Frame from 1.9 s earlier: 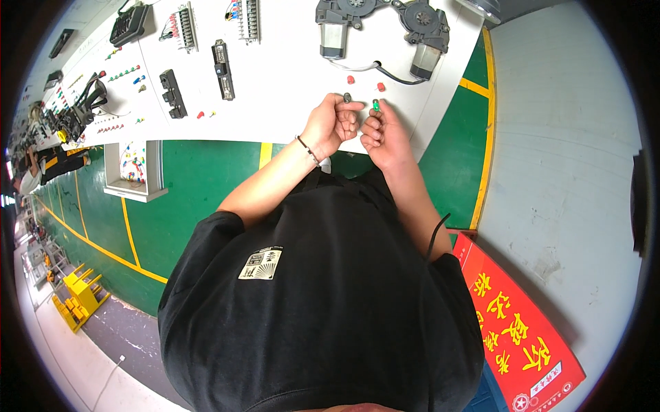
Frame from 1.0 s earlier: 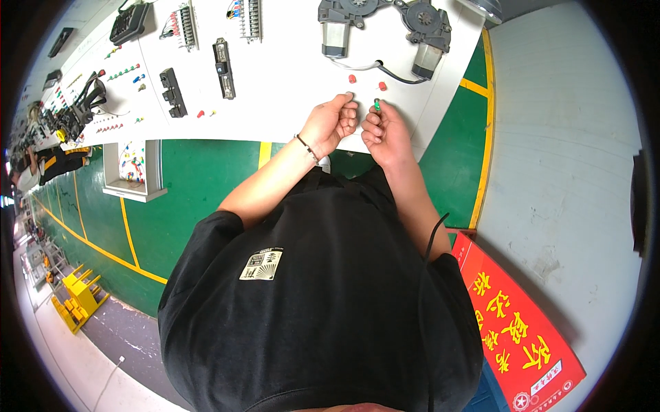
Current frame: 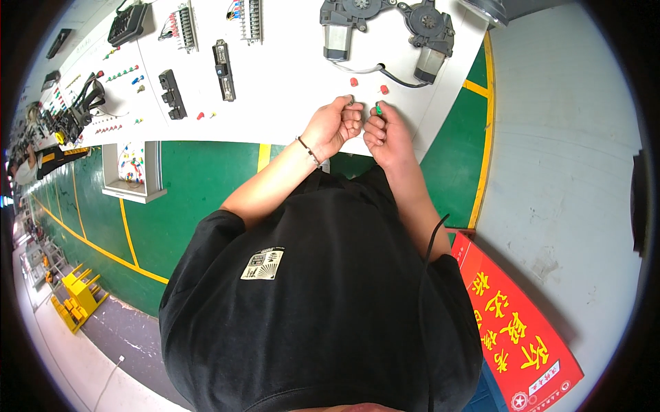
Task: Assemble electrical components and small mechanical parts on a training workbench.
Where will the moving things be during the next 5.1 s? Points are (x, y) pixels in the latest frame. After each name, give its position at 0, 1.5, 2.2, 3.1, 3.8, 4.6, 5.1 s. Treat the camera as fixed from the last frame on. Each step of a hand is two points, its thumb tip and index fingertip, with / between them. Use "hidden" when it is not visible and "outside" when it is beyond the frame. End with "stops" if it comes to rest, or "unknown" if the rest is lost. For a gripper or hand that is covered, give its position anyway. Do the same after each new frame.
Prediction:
green terminal cap: (378, 110) (366, 112) (373, 111) (379, 111) (383, 129) hidden hidden
black terminal cap: (352, 99) (338, 100) (344, 101) (350, 103) (344, 105) (338, 101) (345, 105)
left hand: (344, 97)/(360, 108) (326, 137)/(330, 136) (352, 106)/(344, 98) (357, 109)/(350, 98) (349, 107)/(343, 99) (347, 106)/(336, 101) (346, 112)/(350, 103)
right hand: (382, 104)/(372, 111) (365, 101)/(362, 117) (374, 123)/(386, 107) (372, 111)/(377, 105) (373, 130)/(378, 118) (382, 128)/(385, 118) (362, 118)/(365, 112)

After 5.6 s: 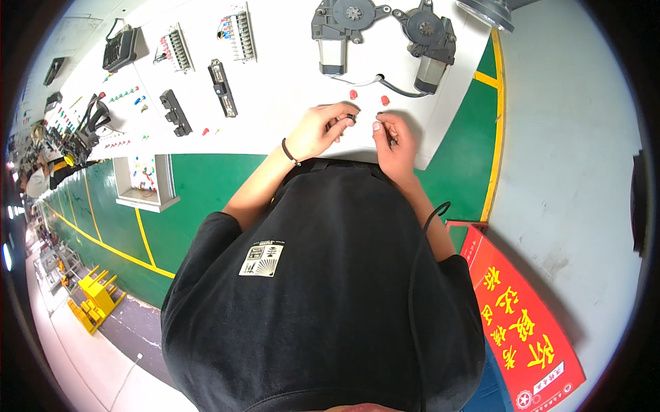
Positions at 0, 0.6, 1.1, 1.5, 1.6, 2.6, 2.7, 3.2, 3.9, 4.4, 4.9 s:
green terminal cap: hidden hidden hidden hidden hidden hidden hidden hidden (358, 155) (216, 189) hidden
black terminal cap: (352, 116) (350, 116) (348, 116) (350, 115) (351, 115) (345, 111) (344, 111) (347, 115) (247, 167) (211, 191) hidden
left hand: (350, 122)/(355, 112) (352, 123)/(355, 112) (344, 122)/(352, 106) (350, 124)/(354, 112) (353, 124)/(351, 108) (352, 117)/(347, 108) (350, 115)/(343, 106) (352, 120)/(347, 111) (330, 142)/(346, 153) (205, 184)/(207, 179) (183, 185)/(187, 184)
right hand: (374, 126)/(376, 119) (387, 127)/(388, 121) (384, 123)/(384, 122) (377, 121)/(378, 120) (376, 122)/(378, 120) (395, 129)/(397, 129) (398, 129)/(399, 129) (395, 125)/(396, 124) (347, 161)/(352, 150) (331, 142)/(329, 137) (339, 133)/(337, 133)

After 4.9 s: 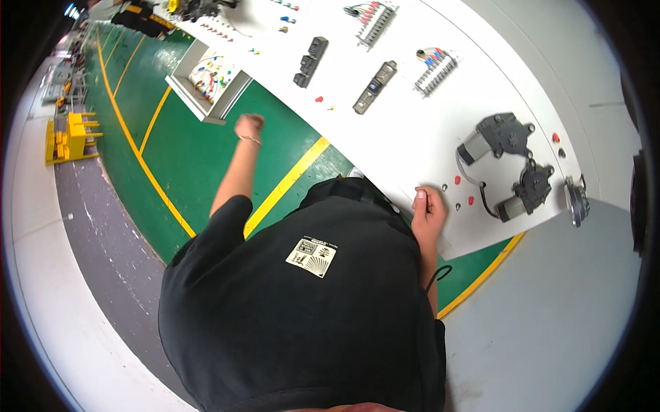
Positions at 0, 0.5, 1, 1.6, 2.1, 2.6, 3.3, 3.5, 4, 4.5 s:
left hand: (231, 116)/(236, 118) (365, 166)/(355, 172) (456, 181)/(449, 172) (455, 178)/(445, 171) (462, 173)/(444, 176) (452, 172)/(448, 168) (455, 180)/(453, 174) (453, 183)/(455, 177) (456, 176)/(446, 168) (451, 180)/(453, 171)
right hand: (417, 191)/(414, 189) (462, 203)/(465, 219) (462, 187)/(461, 198) (465, 201)/(466, 201) (466, 202)/(472, 206) (459, 191)/(464, 193) (464, 192)/(470, 194) (462, 191)/(467, 194) (456, 193)/(466, 193) (462, 188)/(469, 194)

